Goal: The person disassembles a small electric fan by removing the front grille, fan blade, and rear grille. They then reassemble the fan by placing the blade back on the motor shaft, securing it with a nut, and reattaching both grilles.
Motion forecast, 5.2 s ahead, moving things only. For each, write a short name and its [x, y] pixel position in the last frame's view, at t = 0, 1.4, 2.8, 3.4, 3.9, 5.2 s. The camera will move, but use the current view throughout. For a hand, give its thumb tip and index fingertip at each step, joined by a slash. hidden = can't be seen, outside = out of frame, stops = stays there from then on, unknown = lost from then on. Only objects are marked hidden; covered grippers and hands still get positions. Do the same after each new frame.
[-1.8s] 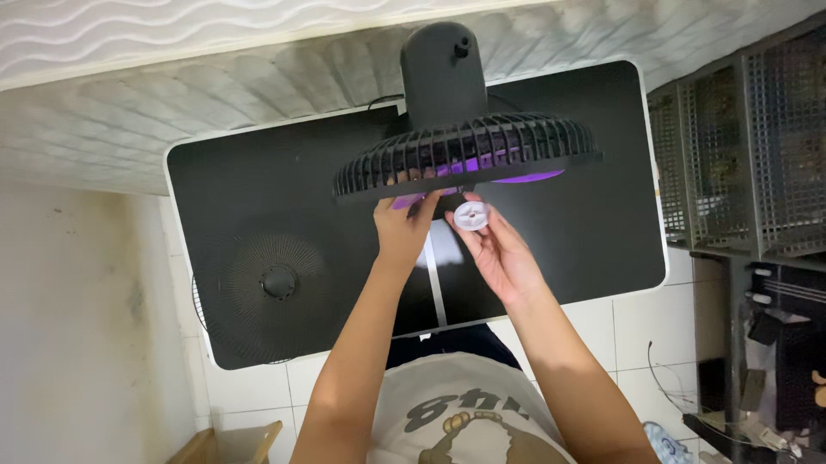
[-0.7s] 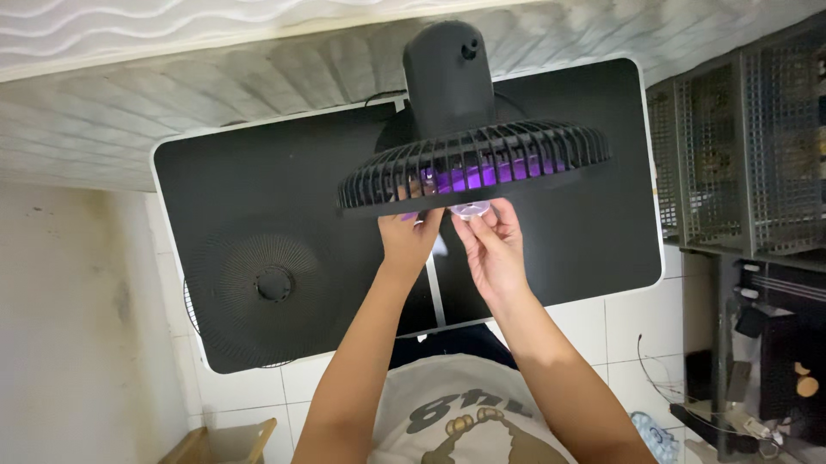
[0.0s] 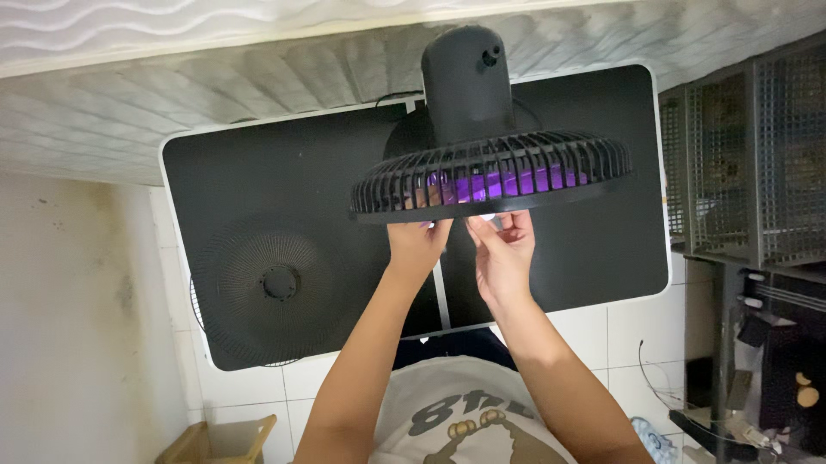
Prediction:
white plastic blade nut: [487, 217] [476, 203] [462, 198] [463, 198] [456, 201] [444, 189]
purple fan blade: [487, 187] [477, 186] [472, 204] [476, 207] [459, 201] [459, 201]
left hand: [451, 205]/[445, 192] [448, 201]/[446, 188] [440, 201]/[439, 186] [437, 204]/[438, 187] [441, 208]/[423, 193] [434, 197]/[436, 199]
right hand: [474, 222]/[497, 207] [474, 203]/[486, 204] [468, 206]/[485, 198] [464, 206]/[480, 198] [482, 203]/[485, 199] [519, 194]/[524, 153]

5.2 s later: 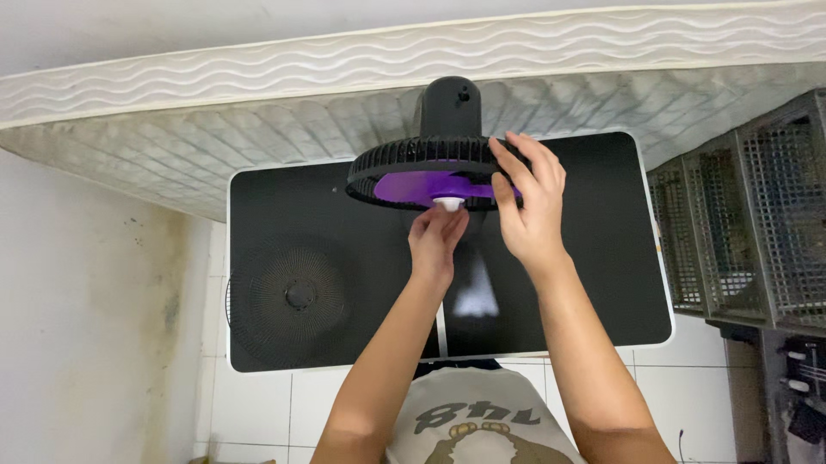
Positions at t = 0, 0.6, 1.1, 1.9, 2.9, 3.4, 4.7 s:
right hand: [494, 179]/[494, 146] [518, 168]/[514, 140] [519, 164]/[513, 137] [514, 164]/[509, 139] stops

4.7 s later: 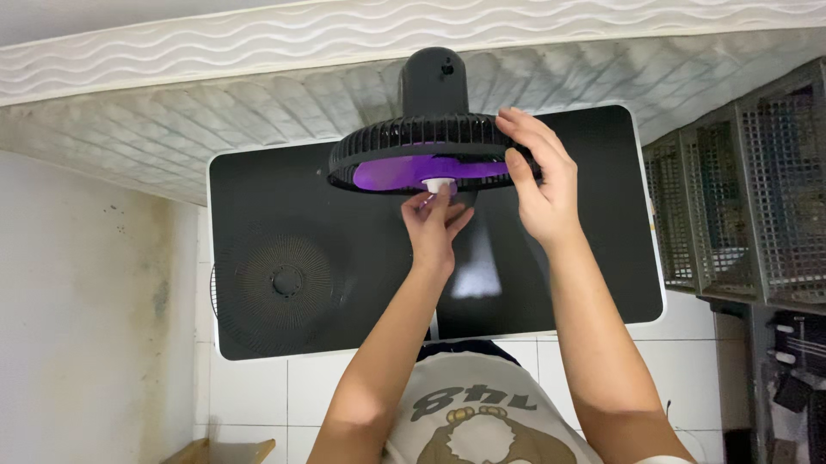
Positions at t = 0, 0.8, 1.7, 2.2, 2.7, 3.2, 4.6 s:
left hand: [439, 190]/[431, 197] [425, 189]/[433, 195] [428, 186]/[446, 196] [437, 187]/[445, 196] [443, 187]/[438, 194] [436, 184]/[448, 189] [427, 181]/[445, 188]
right hand: [505, 151]/[502, 125] [508, 149]/[505, 123] [506, 150]/[504, 124] [507, 150]/[504, 123] [507, 147]/[503, 121] [494, 175]/[521, 151] [499, 183]/[499, 175]

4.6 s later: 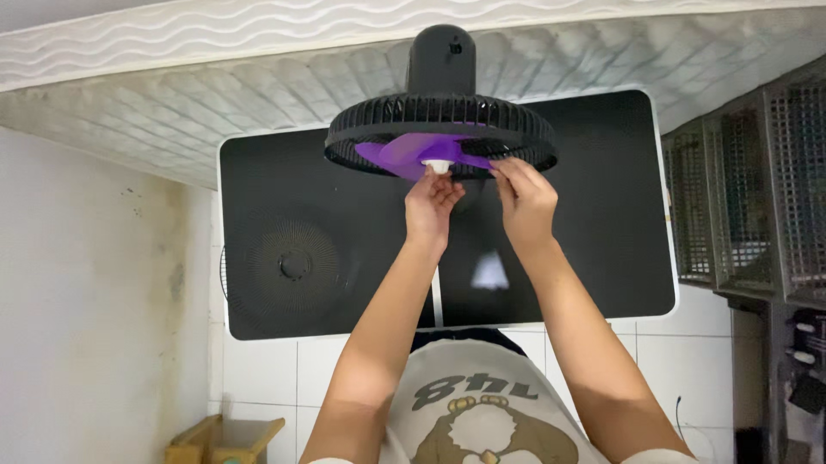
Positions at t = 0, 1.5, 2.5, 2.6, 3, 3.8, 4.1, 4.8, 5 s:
white plastic blade nut: [438, 165] [458, 188] stops
purple fan blade: [435, 152] [456, 175] stops
black front fan grille: [294, 266] [272, 278] [336, 339] [364, 329] [439, 260] [451, 239] [447, 241] [434, 238] [438, 236]
left hand: [426, 169]/[444, 178] [286, 324]/[282, 314] [333, 290]/[341, 230] [348, 279]/[354, 221] [362, 213]/[348, 168] [388, 217]/[358, 175] [392, 221]/[359, 175] [402, 223]/[340, 169] [401, 221]/[342, 167]
right hand: [497, 173]/[497, 165] [368, 309]/[355, 301] [546, 326]/[568, 277] [570, 316]/[589, 272] [601, 255]/[606, 226] [604, 218]/[603, 207] [597, 223]/[599, 208] [555, 223]/[592, 191] [547, 217]/[586, 190]

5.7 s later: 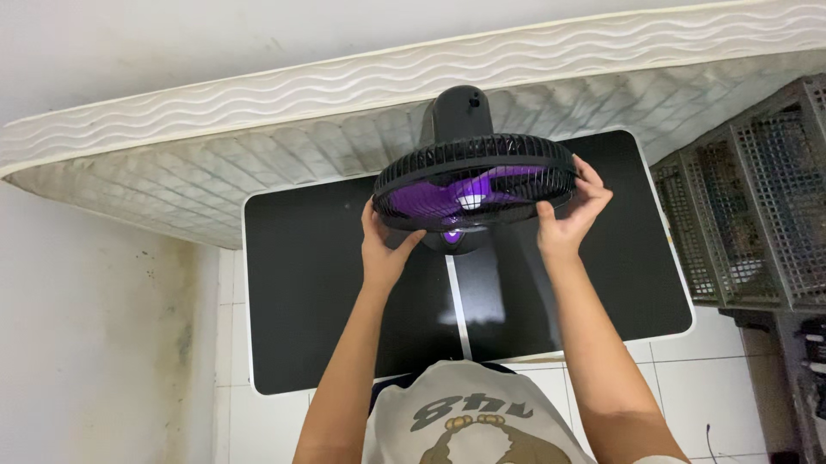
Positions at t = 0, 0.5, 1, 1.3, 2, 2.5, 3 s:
black front fan grille: [475, 205] [472, 206] [474, 199] [463, 206] [472, 203] [474, 210] [458, 210]
left hand: [422, 231]/[374, 193] [490, 210]/[434, 126] [464, 198]/[413, 145] [330, 207]/[370, 173] [360, 226]/[383, 185] [363, 234]/[383, 196] [337, 231]/[361, 210]
right hand: [539, 206]/[580, 181] [527, 205]/[568, 166] [519, 203]/[568, 159] [522, 206]/[555, 148] [606, 171]/[561, 151] [556, 173]/[530, 155] [592, 181]/[548, 165]

